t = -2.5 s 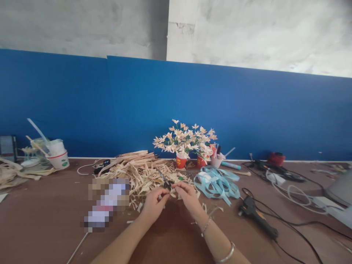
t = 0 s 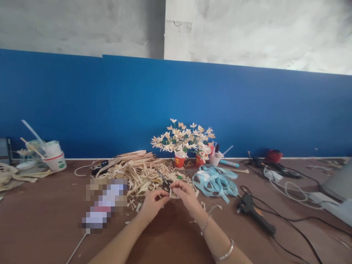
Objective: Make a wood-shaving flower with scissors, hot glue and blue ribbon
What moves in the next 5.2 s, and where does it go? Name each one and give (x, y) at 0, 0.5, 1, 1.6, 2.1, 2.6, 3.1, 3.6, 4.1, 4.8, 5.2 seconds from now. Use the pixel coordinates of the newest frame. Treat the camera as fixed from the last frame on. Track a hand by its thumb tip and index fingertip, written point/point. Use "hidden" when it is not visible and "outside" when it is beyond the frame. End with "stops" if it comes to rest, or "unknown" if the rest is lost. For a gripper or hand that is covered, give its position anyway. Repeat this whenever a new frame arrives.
small unfinished wood-shaving flower: (168, 196) (170, 200) (170, 198) (170, 198) (170, 197) (166, 195) (166, 195) (168, 191) stops
left hand: (170, 198)/(170, 198) (172, 202)/(172, 203) (169, 200)/(169, 202) (171, 201)/(170, 201) (170, 201)/(169, 204) (167, 199)/(167, 203) (168, 199)/(166, 204) (168, 193)/(166, 199) (169, 194)/(166, 199) (168, 193)/(167, 195) (168, 192)/(167, 195)
right hand: (173, 188)/(171, 189) (173, 192)/(170, 193) (172, 190)/(173, 196) (170, 191)/(172, 197) (170, 191)/(172, 197) (171, 196)/(169, 194) (169, 195)/(167, 198) (173, 189)/(172, 190) (172, 189)/(171, 193) (206, 173)/(203, 172) (258, 216)/(255, 208)

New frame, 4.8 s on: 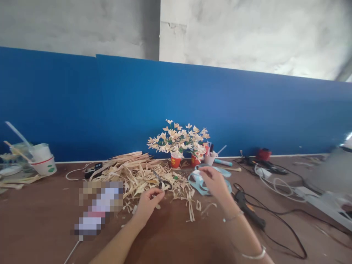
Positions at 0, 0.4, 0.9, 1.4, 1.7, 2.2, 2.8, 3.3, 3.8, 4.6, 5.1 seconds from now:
black hot glue gun: (246, 207) (242, 202) (253, 193) (177, 198) (176, 200) (176, 199) (176, 199) (176, 199) (180, 205) (241, 205) (241, 205)
small unfinished wood-shaving flower: (163, 188) (163, 190) (162, 189) (162, 190) (162, 189) (163, 189) (162, 189) (162, 189) (164, 191) (157, 183) (156, 183)
left hand: (165, 193)/(164, 196) (165, 193)/(163, 196) (165, 193)/(164, 195) (164, 191)/(163, 195) (164, 192)/(163, 195) (164, 192)/(163, 196) (165, 192)/(163, 196) (164, 192)/(163, 196) (165, 194)/(164, 197) (159, 187)/(158, 190) (157, 187)/(156, 189)
right hand: (201, 173)/(198, 171) (250, 212)/(247, 205) (249, 196)/(250, 194) (182, 203)/(178, 196) (182, 204)/(178, 199) (181, 204)/(178, 198) (182, 204)/(179, 199) (182, 203)/(179, 198) (180, 199)/(176, 197) unknown

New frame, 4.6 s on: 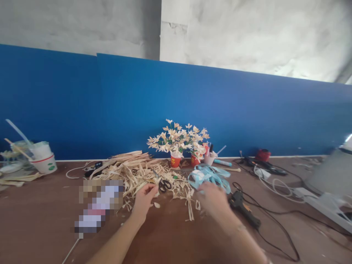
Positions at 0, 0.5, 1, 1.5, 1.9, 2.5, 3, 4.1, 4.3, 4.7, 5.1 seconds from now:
small unfinished wood-shaving flower: (157, 183) (156, 182) (159, 186) (160, 188) (160, 186) (162, 189) stops
left hand: (159, 187)/(158, 189) (157, 186)/(156, 188) (159, 188)/(158, 190) (162, 189)/(160, 191) (160, 188)/(159, 191) (163, 191)/(160, 195) stops

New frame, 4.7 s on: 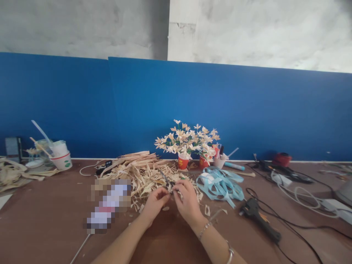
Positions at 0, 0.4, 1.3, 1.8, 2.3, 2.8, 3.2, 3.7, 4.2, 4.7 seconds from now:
black hot glue gun: (256, 214) (256, 214) (256, 214) (251, 205) (254, 209) (257, 194) (187, 193) (182, 189) (186, 191) (189, 188)
right hand: (177, 191)/(173, 191) (177, 192)/(171, 192) (184, 187)/(179, 182) (244, 204)/(241, 202) (262, 218)/(261, 215) (250, 197)/(252, 195) (189, 194)/(187, 193) (177, 192)/(176, 194) (180, 191)/(179, 190) (180, 190)/(180, 190)

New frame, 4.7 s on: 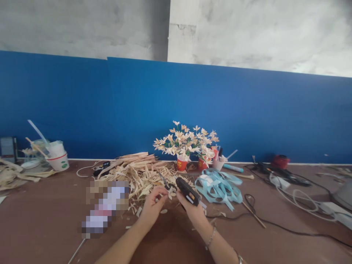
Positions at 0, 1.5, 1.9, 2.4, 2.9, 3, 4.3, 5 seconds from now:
black hot glue gun: (188, 191) (187, 193) (184, 197) (179, 200) stops
small unfinished wood-shaving flower: (171, 192) (165, 190) (163, 189) stops
left hand: (167, 195)/(168, 197) (162, 194)/(164, 194) (163, 191)/(162, 194) stops
right hand: (178, 193)/(179, 192) (177, 195)/(177, 194) (178, 197)/(179, 199) (178, 202)/(179, 204) (179, 206)/(179, 204) stops

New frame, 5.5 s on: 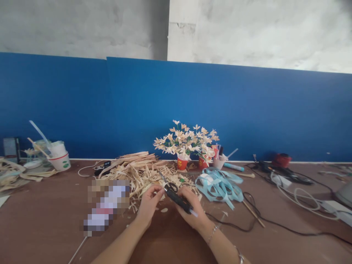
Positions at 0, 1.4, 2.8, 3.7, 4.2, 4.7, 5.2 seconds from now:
black hot glue gun: (179, 200) (179, 201) (179, 200) (179, 197) (213, 184) (229, 197) (250, 213)
right hand: (179, 204)/(178, 202) (180, 205)/(180, 203) (181, 205)/(180, 203) (183, 204)/(181, 200) (216, 195)/(217, 189) unknown

